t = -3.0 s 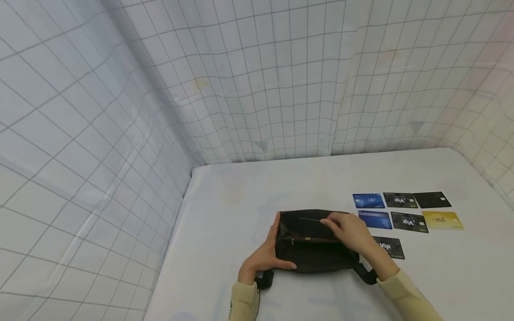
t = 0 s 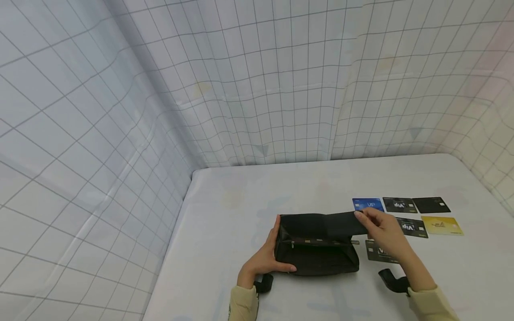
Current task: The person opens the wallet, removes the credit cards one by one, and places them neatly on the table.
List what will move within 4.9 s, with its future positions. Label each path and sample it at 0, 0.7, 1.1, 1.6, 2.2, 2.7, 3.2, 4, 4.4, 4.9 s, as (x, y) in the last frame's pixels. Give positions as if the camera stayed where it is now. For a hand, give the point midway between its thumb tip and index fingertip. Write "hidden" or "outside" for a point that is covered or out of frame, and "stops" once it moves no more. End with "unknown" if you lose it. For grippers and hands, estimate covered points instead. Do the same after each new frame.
plain black card: (345, 224) (376, 220) (392, 224) (402, 231) (413, 240) (423, 246) (426, 250) (429, 252) stops
right hand: (351, 220) (385, 218) (398, 221) (404, 226) (417, 231) (428, 236) (434, 241) (436, 253) (438, 255) (437, 257)

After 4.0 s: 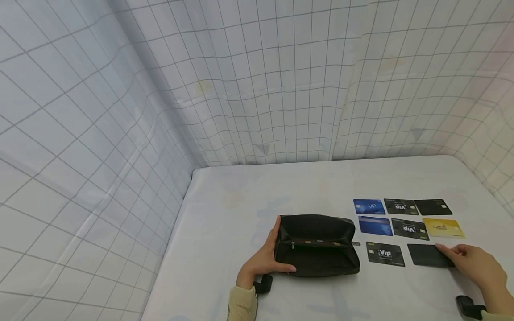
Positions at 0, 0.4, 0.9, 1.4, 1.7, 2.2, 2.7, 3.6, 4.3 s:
olive-brown zip wallet with black lining: hidden hidden hidden hidden hidden hidden (317, 245) (317, 243) (316, 233)
right hand: (437, 255) (439, 257) (439, 259) (438, 259) (439, 258) (411, 228) (347, 241) (338, 244) (335, 236)

